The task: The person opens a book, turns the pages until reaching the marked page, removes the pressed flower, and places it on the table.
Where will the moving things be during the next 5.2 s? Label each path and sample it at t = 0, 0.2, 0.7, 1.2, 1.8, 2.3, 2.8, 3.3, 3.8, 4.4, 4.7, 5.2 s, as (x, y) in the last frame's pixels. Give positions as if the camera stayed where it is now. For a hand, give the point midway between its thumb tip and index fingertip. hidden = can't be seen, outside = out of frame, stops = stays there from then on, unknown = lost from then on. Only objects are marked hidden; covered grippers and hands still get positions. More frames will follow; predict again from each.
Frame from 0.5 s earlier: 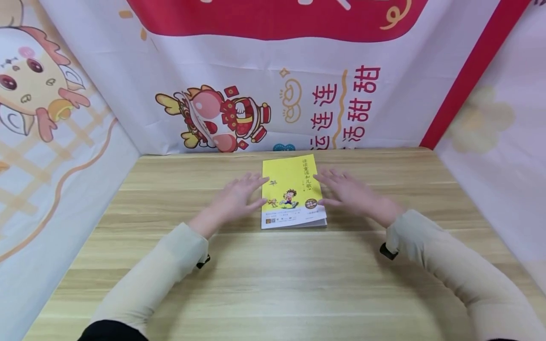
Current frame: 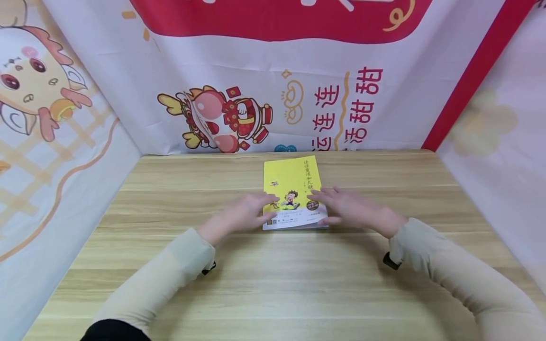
yellow children's book: (294, 193) (294, 193) (294, 193) (293, 194) (293, 194) (294, 194) (294, 194) (294, 193) (292, 193) (289, 193) (284, 191) (270, 190)
left hand: (274, 208) (279, 216) (281, 222) (283, 221) (286, 226) (289, 224) (285, 218) (285, 205) (273, 175) (274, 185) (271, 187) (256, 189)

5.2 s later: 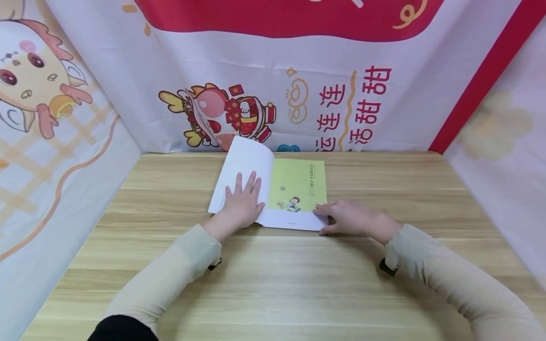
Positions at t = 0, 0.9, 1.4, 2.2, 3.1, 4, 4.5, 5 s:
right hand: (311, 221) (316, 218) (316, 217) (314, 219) (317, 216) (318, 206) (319, 204) (319, 211)

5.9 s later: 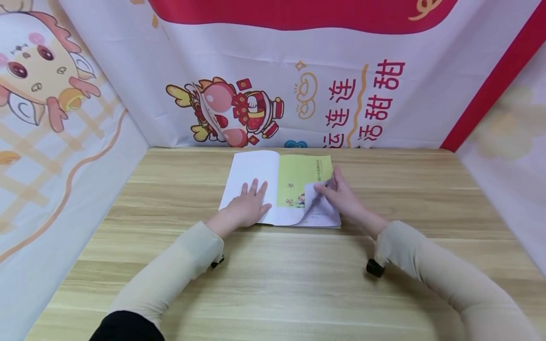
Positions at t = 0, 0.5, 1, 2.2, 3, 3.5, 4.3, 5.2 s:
left hand: (265, 192) (265, 191) (255, 172) (240, 169) (269, 189) unknown
right hand: (322, 173) (299, 179) (277, 195) (268, 216) (272, 219) (289, 220) (306, 217) (314, 214)

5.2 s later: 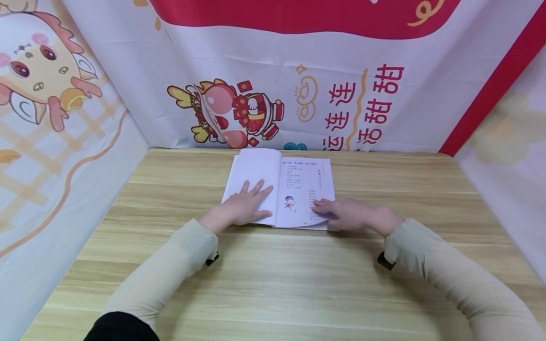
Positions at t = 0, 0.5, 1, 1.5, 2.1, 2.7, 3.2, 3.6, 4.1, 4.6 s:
right hand: (313, 216) (316, 214) (321, 209) (320, 209) (317, 179) (291, 178) (273, 198) (268, 206) (264, 208) (270, 211)

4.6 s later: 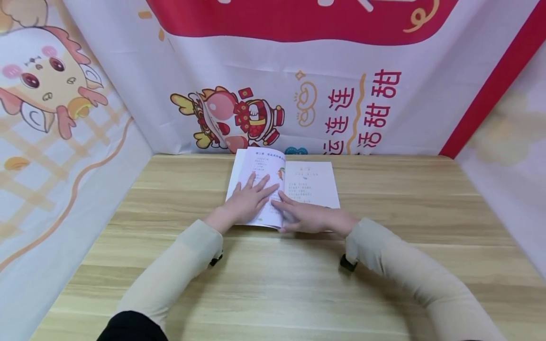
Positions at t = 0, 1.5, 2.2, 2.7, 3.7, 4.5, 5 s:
right hand: (271, 214) (311, 218) (320, 200) (318, 170) (275, 186) (268, 196) (269, 196)

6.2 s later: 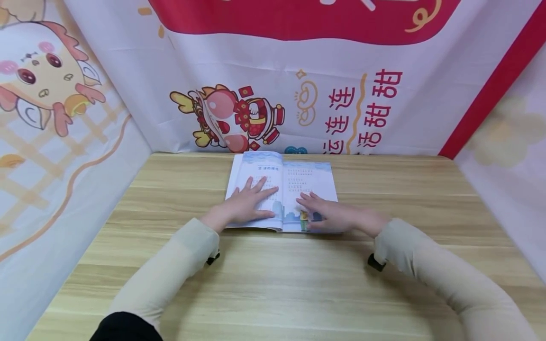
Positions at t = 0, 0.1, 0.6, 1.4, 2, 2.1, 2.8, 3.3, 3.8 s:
right hand: (296, 213) (302, 216) (315, 219) (322, 212) (311, 177) (317, 172) (283, 187) (271, 199) (269, 205)

